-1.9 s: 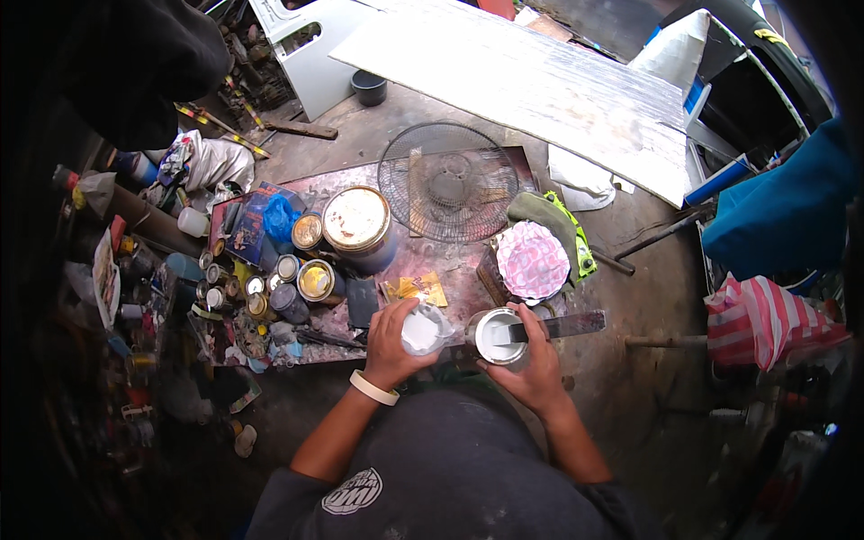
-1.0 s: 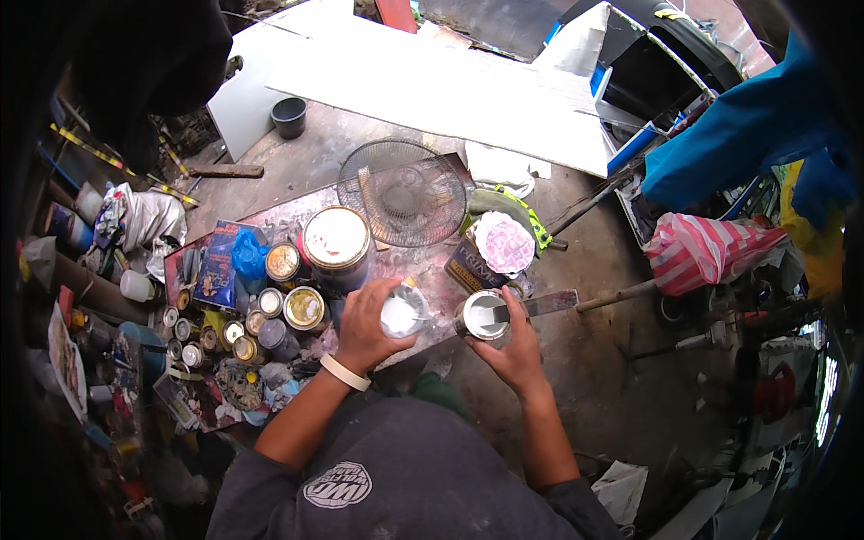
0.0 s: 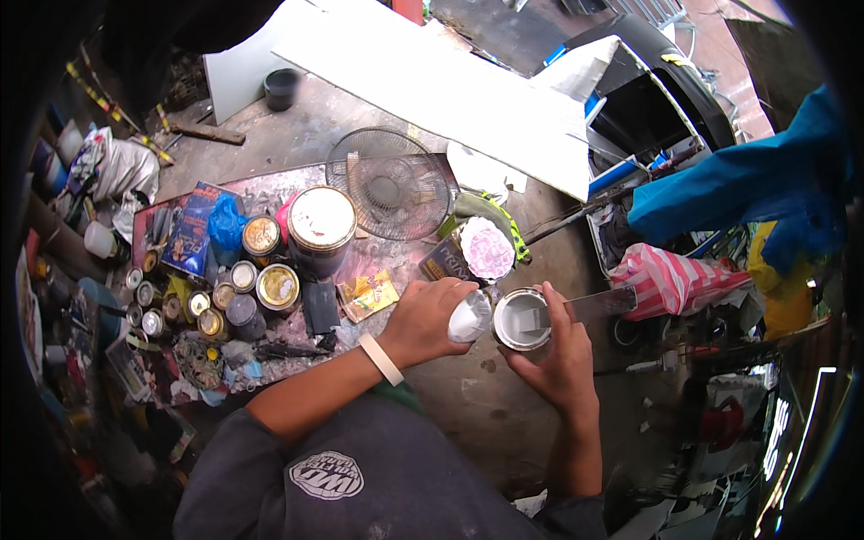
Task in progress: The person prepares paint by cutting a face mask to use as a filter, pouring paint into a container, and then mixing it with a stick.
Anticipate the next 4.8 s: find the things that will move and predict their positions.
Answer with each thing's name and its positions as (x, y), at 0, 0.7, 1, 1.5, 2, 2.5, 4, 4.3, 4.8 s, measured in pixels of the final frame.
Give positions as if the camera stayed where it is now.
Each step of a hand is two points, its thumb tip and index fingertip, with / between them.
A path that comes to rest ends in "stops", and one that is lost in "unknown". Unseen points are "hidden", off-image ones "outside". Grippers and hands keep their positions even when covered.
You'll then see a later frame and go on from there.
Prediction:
plastic-lined cup of white paint: (470, 316) (482, 326) (492, 325) (498, 327) (498, 328) (481, 330) (411, 334) (408, 336) (400, 330)
small open can of white paint: (522, 320) (522, 325) (526, 325) (533, 327) (535, 326) (533, 336) (487, 347) (480, 350) (487, 340)
flat metal mixing stick: (575, 309) (572, 310) (578, 309) (586, 311) (591, 310) (591, 331) (516, 352) (510, 355) (513, 340)
left hand: (466, 342)/(475, 287) (481, 349)/(488, 294) (488, 348)/(498, 291) (493, 354)/(505, 296) (492, 356)/(505, 296) (478, 353)/(488, 296) (413, 354)/(420, 302) (410, 357)/(414, 304) (403, 349)/(403, 298)
right hand: (509, 350)/(547, 283) (525, 357)/(541, 288) (534, 355)/(545, 285) (541, 358)/(551, 287) (541, 359)/(556, 286) (514, 363)/(568, 301) (440, 368)/(498, 321) (435, 370)/(493, 324) (441, 362)/(495, 311)

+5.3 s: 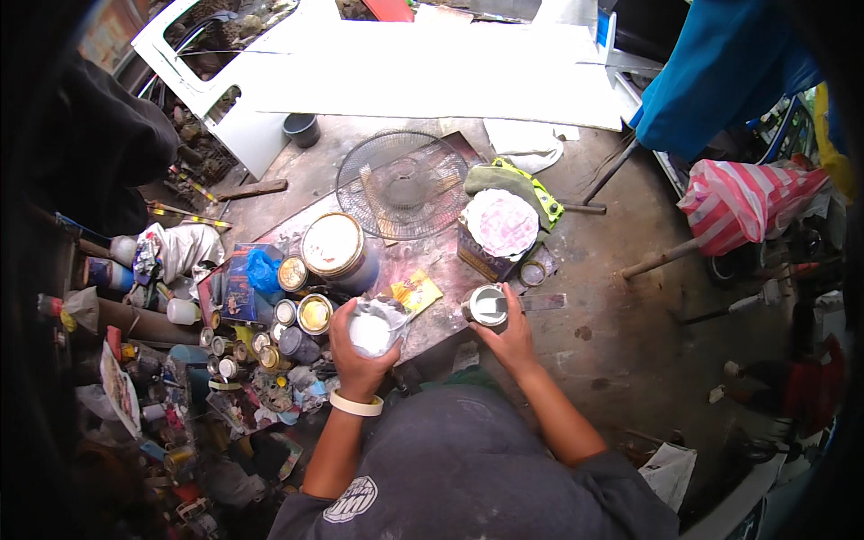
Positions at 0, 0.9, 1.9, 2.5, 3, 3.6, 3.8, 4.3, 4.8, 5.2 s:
plastic-lined cup of white paint: (374, 328) (352, 361) (362, 326) (359, 329) (364, 323) (356, 323) (354, 324) (356, 322) (358, 322) (364, 321)
small open can of white paint: (486, 306) (444, 314) stops
flat metal mixing stick: (524, 304) (452, 311) (457, 307) (456, 309) (459, 315) (460, 316) (462, 316) (474, 322) (476, 327) (483, 334)
left hand: (395, 341)/(353, 301) (380, 371)/(314, 339) (383, 336)/(340, 297) (375, 347)/(349, 297) (378, 341)/(356, 292) (369, 341)/(345, 291) (369, 340)/(346, 291) (372, 340)/(349, 289) (373, 339)/(351, 289) (378, 339)/(357, 288)
right hand: (473, 326)/(505, 284) (435, 338)/(436, 306) (472, 333)/(478, 324) (456, 308)/(461, 307) (465, 318)/(469, 314) (468, 317)/(471, 313) (470, 318)/(472, 319) (494, 324)/(490, 323) (497, 326)/(493, 326) (505, 335)/(500, 336)

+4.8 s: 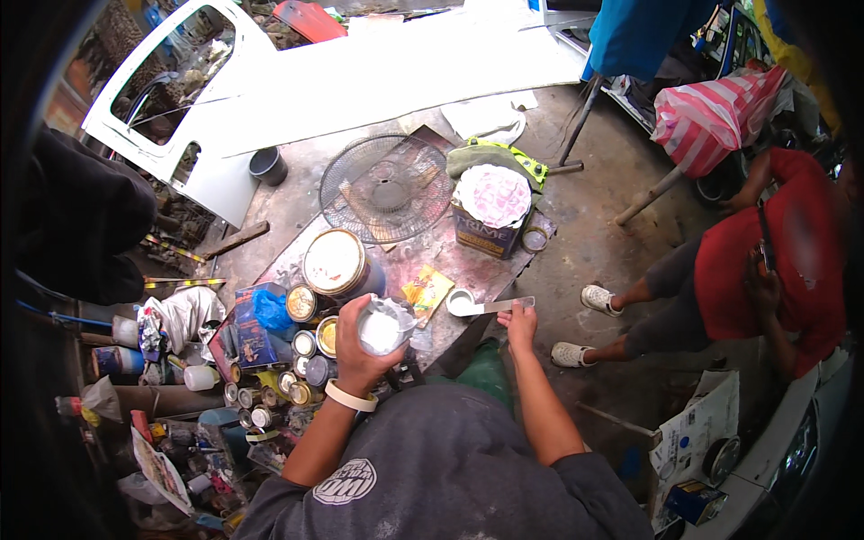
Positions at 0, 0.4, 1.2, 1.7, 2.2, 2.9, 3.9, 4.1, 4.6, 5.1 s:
plastic-lined cup of white paint: (383, 328) (389, 325) (427, 328) (432, 334) (432, 333) (432, 341) stops
flat metal mixing stick: (494, 306) (504, 312) (462, 342) (445, 369) (446, 378) (446, 385) stops
left hand: (402, 341)/(368, 296) (407, 341)/(373, 295) (440, 349)/(416, 297) (443, 355)/(420, 302) (444, 356)/(420, 302) (445, 365)/(420, 310) stops
right hand: (515, 299)/(510, 301) (525, 306)/(521, 308) (479, 351)/(483, 340) (445, 378)/(431, 359) (439, 382)/(429, 367) (441, 395)/(428, 379) (439, 397)/(425, 382) (440, 399)/(427, 383) (436, 392)/(425, 378) (437, 389)/(427, 374)

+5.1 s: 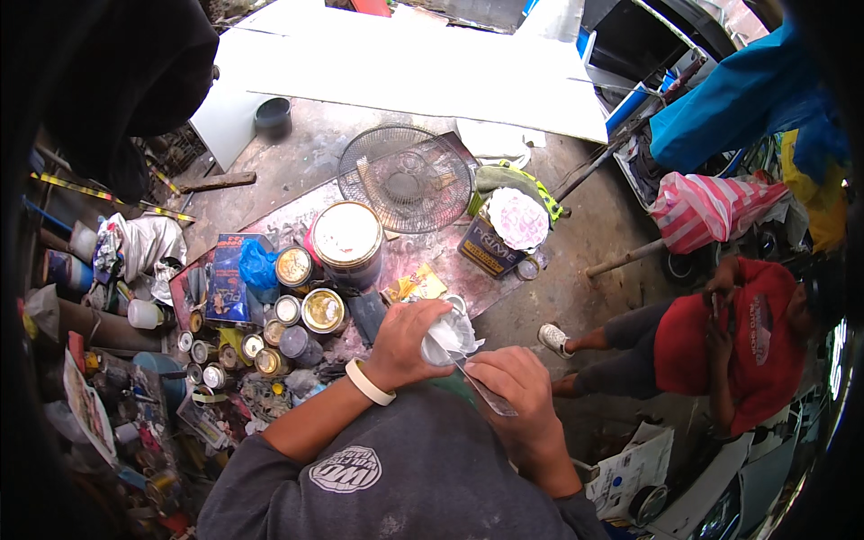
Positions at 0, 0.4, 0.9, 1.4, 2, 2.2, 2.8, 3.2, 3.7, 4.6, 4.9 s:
flat metal mixing stick: (477, 382) (476, 378) (477, 379) (481, 386) (480, 379) (481, 389) (480, 377) (482, 374) (472, 364) (476, 380) (473, 383)
right hand: (467, 381)/(470, 365) (470, 384)/(471, 368) (469, 385)/(471, 367) (473, 392)/(475, 375) (470, 384)/(473, 368) (476, 398)/(476, 381) (470, 380)/(472, 362) (473, 376)/(476, 362) (473, 370)/(476, 357) (473, 385)/(477, 374) (466, 388)/(468, 373)

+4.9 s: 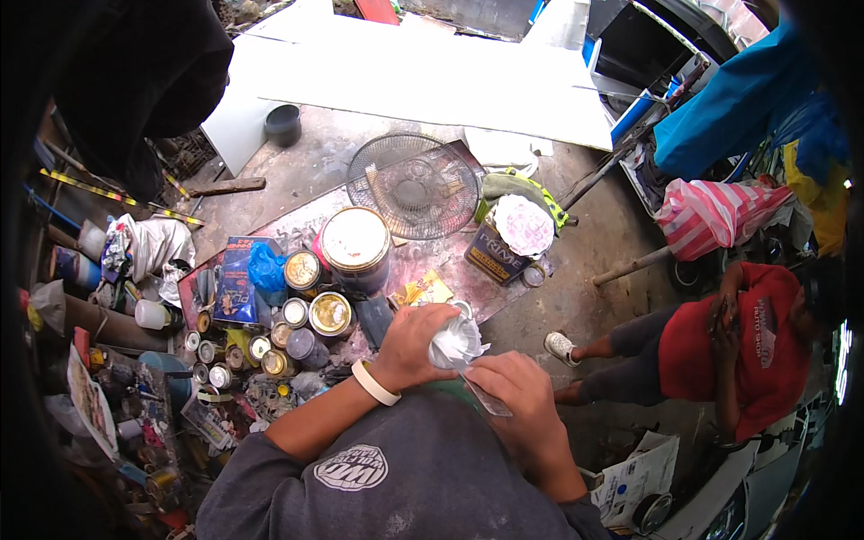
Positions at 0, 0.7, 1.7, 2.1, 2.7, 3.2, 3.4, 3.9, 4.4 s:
right hand: (468, 389)/(470, 373) (481, 402)/(483, 384) (477, 388)/(479, 373) (478, 388)/(479, 371) (482, 390)/(481, 374) (480, 384)/(481, 365) (480, 385)/(479, 366) (478, 398)/(473, 378) (478, 384)/(479, 367)

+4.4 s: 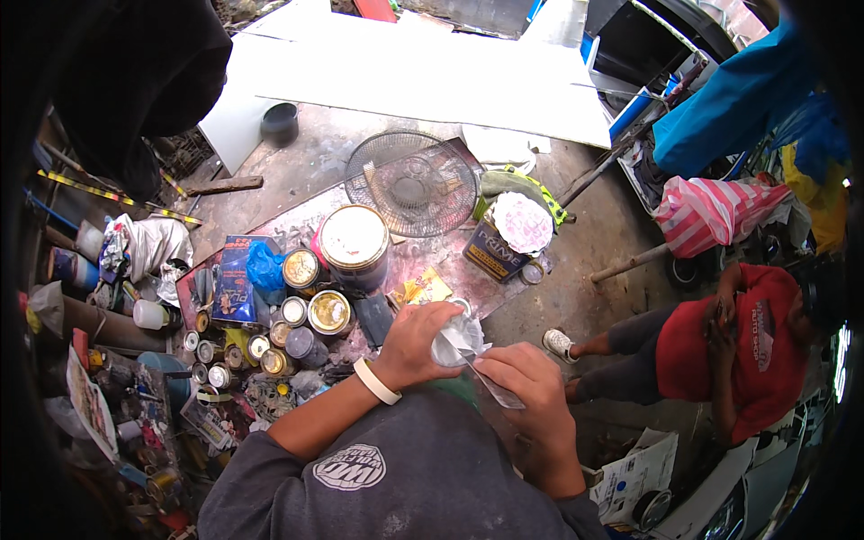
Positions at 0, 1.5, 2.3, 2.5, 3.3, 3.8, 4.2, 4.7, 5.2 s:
flat metal mixing stick: (487, 378) (491, 376) (496, 382) (489, 377) (484, 380) (489, 383) (499, 382) (488, 370) (524, 329)
right hand: (479, 382)/(480, 365) (488, 380)/(486, 366) (488, 386)/(489, 371) (484, 381)/(484, 367) (482, 390)/(478, 370) (484, 389)/(479, 369) (497, 388)/(494, 372) (484, 376)/(481, 360) (558, 321)/(549, 323)

